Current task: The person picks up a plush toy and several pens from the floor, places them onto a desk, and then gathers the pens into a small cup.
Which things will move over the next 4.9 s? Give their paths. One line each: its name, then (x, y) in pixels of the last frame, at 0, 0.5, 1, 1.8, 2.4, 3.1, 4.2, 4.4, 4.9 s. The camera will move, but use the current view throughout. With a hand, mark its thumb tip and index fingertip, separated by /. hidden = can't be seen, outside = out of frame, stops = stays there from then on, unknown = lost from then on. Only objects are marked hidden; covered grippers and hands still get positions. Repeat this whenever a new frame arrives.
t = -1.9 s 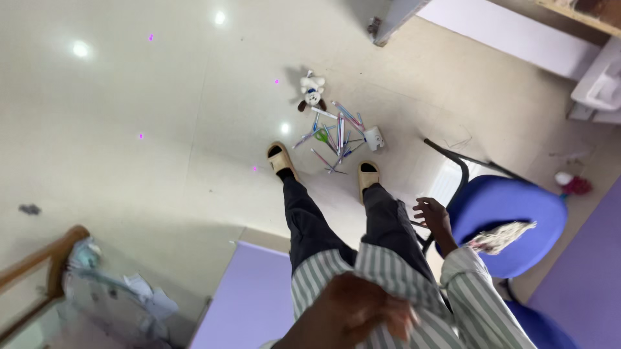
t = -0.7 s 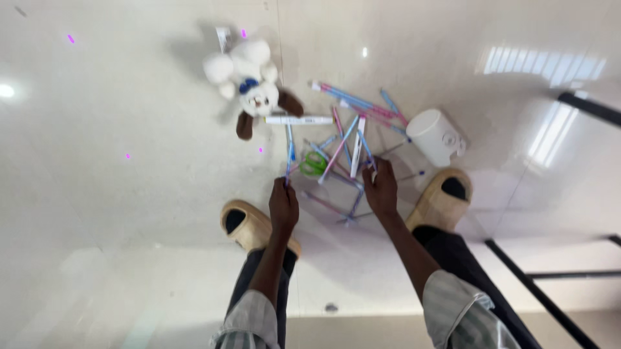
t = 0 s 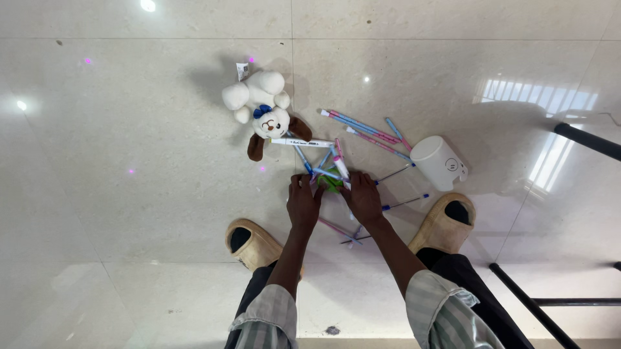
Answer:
bunch of pens and pencils: (342, 170) (345, 160) (346, 171) (328, 219) (355, 197) (399, 183) (352, 222) stops
bunch of pens with green scissors: (322, 174) (328, 164) (327, 174) (329, 145) (330, 160) (322, 155) (324, 152) (319, 158) (325, 157)
left hand: (323, 186)/(309, 177) (335, 177)/(323, 171) (326, 195)/(319, 181) (326, 164)/(318, 156) (340, 188)/(339, 165) (337, 175)/(333, 174) (351, 158)/(347, 164) (341, 158)/(342, 165) (342, 162)/(342, 169)
right hand: (338, 189)/(352, 177) (357, 176)/(361, 165) (347, 189)/(354, 176) (343, 239)/(347, 223) (361, 213)/(366, 210) (399, 190)/(401, 196) (366, 238)/(377, 228) (370, 243)/(379, 229) (371, 242)/(379, 231)

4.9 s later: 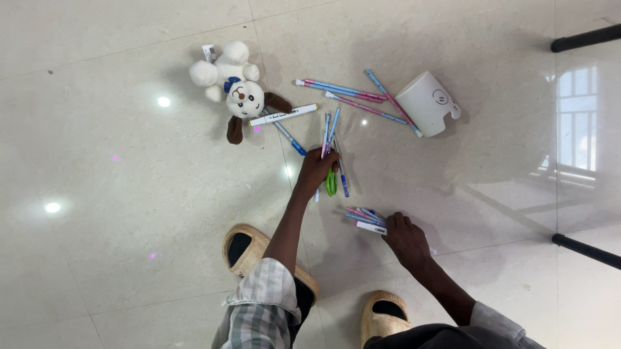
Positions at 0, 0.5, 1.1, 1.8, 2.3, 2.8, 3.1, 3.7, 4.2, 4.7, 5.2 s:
bunch of pens and pencils: (374, 223) (399, 188) (329, 147) (337, 152) (354, 150) (380, 147) (381, 145) (380, 132) (369, 137) (403, 121) (411, 148)
bunch of pens with green scissors: (330, 158) (306, 164) (304, 170) (320, 168) (331, 156) (318, 175) (310, 170) (322, 170) (320, 172) (320, 175) (316, 182)
left hand: (337, 154)/(338, 162) (312, 160)/(315, 160) (314, 159)/(308, 162) (328, 163)/(330, 160) (339, 162)/(325, 161) (322, 172)/(322, 184) (315, 164)/(320, 169) (331, 158)/(330, 167) (325, 158)/(325, 166) (326, 162)/(328, 170) (321, 169)/(324, 171)
right hand: (384, 236)/(391, 224) (385, 198)/(384, 192) (322, 162)/(330, 150) (329, 163)/(337, 161) (343, 161)/(351, 152) (370, 160)/(380, 154) (372, 159)/(383, 146) (385, 146)/(395, 127) (375, 158)/(382, 137) (401, 140)/(416, 128) (409, 163)/(417, 152)

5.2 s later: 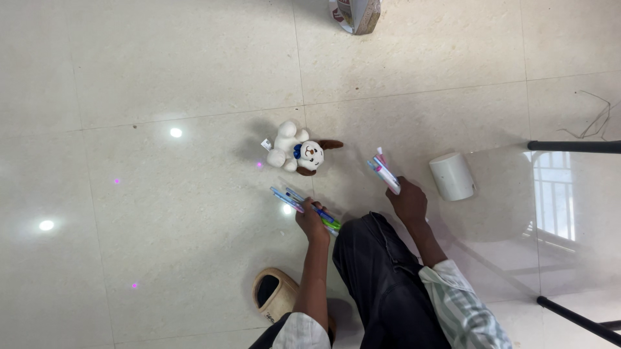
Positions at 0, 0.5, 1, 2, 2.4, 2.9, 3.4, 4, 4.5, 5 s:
white plush dog with brown ears: (297, 151) (297, 151) (308, 177) (291, 202) (233, 147) hidden hidden hidden hidden hidden
white cup with a cartoon face: (452, 176) (436, 183) (427, 165) (448, 181) (443, 250) outside hidden hidden hidden hidden
bunch of pens and pencils: (388, 177) (461, 216) (441, 196) (485, 209) (497, 296) outside hidden hidden hidden hidden
bunch of pens with green scissors: (309, 209) (298, 150) (305, 177) (290, 184) (247, 127) outside hidden hidden hidden hidden
left hand: (312, 198)/(315, 199) (305, 162)/(285, 140) (319, 176)/(312, 173) (308, 182)/(301, 181) (261, 133)/(258, 130) outside/(41, 223) unknown
right hand: (387, 190)/(393, 181) (454, 203)/(457, 204) (434, 186)/(434, 182) (478, 205)/(487, 195) (494, 298)/(511, 285) outside unknown

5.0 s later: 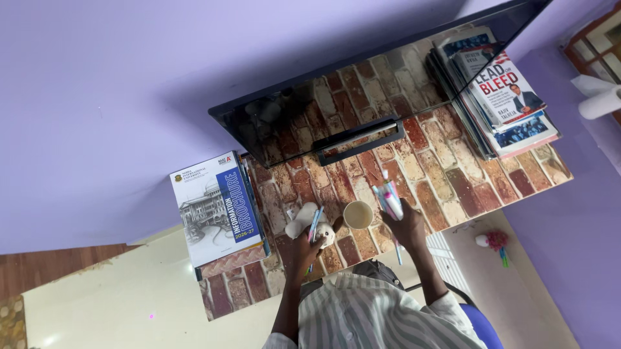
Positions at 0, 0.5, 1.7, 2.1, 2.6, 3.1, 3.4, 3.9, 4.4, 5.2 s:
white plush dog with brown ears: (311, 226) (329, 217) (307, 215) (313, 229) (328, 207) (484, 265) (490, 262) (461, 306) (507, 298) (491, 261)
beige knitted cloth: outside outside outside outside outside outside outside outside (529, 338) (551, 275)
bunch of pens and pencils: (391, 207) (367, 182) (373, 196) stops
bunch of pens with green scissors: (314, 231) (314, 232) (330, 202) stops
left hand: (326, 237)/(319, 228) (326, 223)/(323, 219) (298, 218)/(292, 223) (306, 229)/(303, 229) (319, 210)/(316, 199) (472, 281)/(487, 236) (461, 239)/(467, 241) (464, 302)/(450, 286) (507, 301)/(495, 281) (492, 275)/(482, 242)
right hand: (382, 213)/(394, 201) (374, 189)/(374, 171) (337, 188)/(331, 180) (318, 231)/(309, 214) (342, 209)/(345, 183) (478, 271)/(483, 235) (521, 270)/(519, 249) (513, 338)/outside outside/(562, 348) (529, 272)/(534, 256)

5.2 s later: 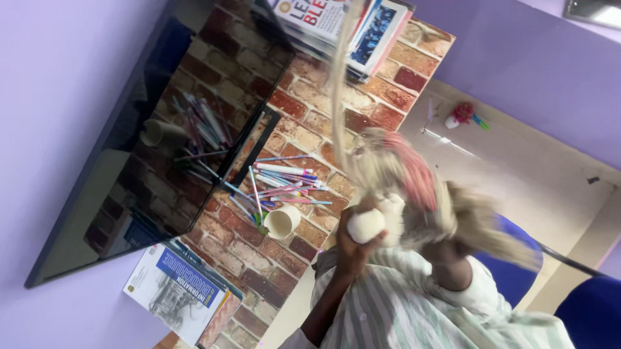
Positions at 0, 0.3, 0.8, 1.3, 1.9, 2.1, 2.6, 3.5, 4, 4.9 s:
white plush dog with brown ears: (375, 220) (287, 265) (268, 348) outside outside outside (319, 252) (333, 83) outside outside
beige knitted cloth: (427, 199) (418, 193) (401, 183) (344, 235) (343, 272) (355, 261) (381, 216) (410, 121) (366, 59) (356, 68)
left hand: (381, 233)/(358, 207) (268, 267)/(265, 228) outside/(284, 316) outside outside/(188, 333) (228, 322)/(221, 290) (318, 257)/(301, 233) (344, 109)/(307, 94) (327, 18)/(283, 8) (311, 27)/(291, 19)
right hand: (393, 222)/(392, 201) (362, 268)/(356, 259) (326, 282)/(317, 263) (263, 341)/(253, 328) (307, 347)/(295, 335) outside/(293, 340) (351, 262)/(357, 248) (373, 97)/(380, 68) (332, 2)/outside outside

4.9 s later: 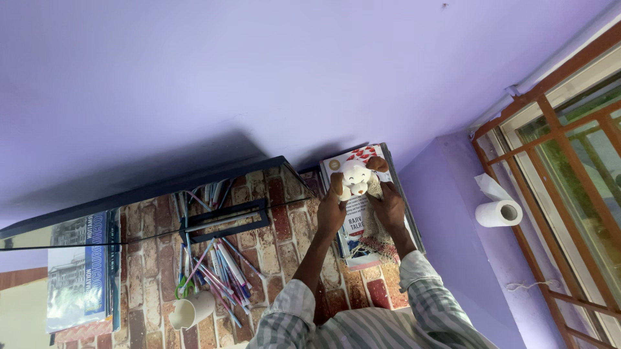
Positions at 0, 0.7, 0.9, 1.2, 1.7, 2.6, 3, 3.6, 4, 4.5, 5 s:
white plush dog with brown ears: (356, 180) (277, 272) (199, 316) outside outside (25, 260) (20, 256) stops
beige knitted cloth: (378, 223) (319, 298) (251, 309) outside (8, 336) (67, 295) (61, 306) outside outside outside outside
left hand: (345, 202)/(337, 183) (281, 302)/(257, 275) (211, 331)/(183, 311) outside outside (31, 272)/(21, 265) (8, 297)/(5, 290) outside outside outside outside/(194, 341)
right hand: (367, 194)/(375, 183) (310, 286)/(307, 263) (240, 325)/(242, 300) outside outside/(4, 306) (48, 269)/(65, 248) (47, 280)/(71, 272) outside/(41, 334) outside outside (261, 348)/(267, 333)

